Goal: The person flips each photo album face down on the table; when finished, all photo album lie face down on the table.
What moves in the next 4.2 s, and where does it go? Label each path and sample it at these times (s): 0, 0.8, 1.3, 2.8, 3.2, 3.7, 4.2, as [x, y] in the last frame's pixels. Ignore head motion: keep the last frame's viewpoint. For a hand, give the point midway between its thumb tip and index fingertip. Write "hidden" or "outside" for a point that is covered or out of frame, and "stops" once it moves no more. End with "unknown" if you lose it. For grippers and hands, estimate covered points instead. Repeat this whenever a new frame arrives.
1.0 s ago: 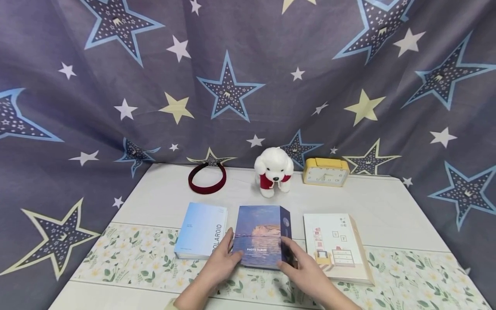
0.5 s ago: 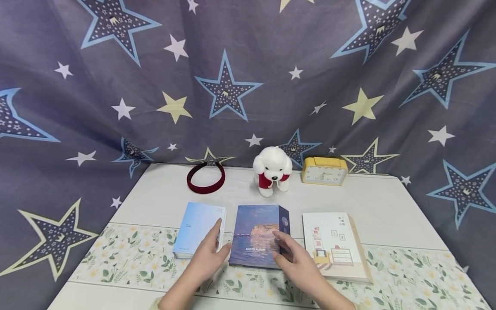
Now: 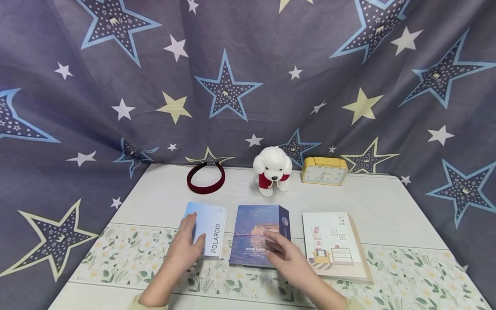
right hand: [259, 240] [238, 241] [224, 239] [216, 238] [219, 238] stops

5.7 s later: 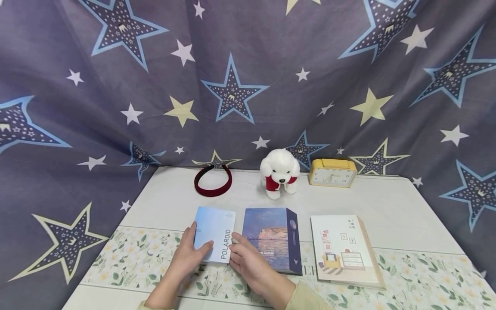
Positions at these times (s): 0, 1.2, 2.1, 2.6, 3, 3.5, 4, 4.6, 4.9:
light blue Polaroid photo album: [212, 235] [209, 234] [212, 230] [208, 227] [206, 226] [204, 226] stops
left hand: [198, 231] [192, 228] [203, 228] [209, 229] [206, 228] [201, 227] [197, 226] [189, 224] [185, 221]
right hand: [226, 239] [230, 234] [231, 230] [223, 229] [219, 232] [210, 242] [208, 244] [212, 243] [215, 241]

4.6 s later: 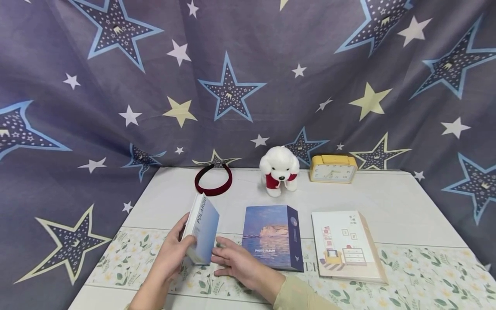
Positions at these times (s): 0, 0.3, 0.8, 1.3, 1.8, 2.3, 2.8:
right hand: [213, 242] [216, 240] [217, 239] [219, 240] [221, 239] [223, 242] [222, 245]

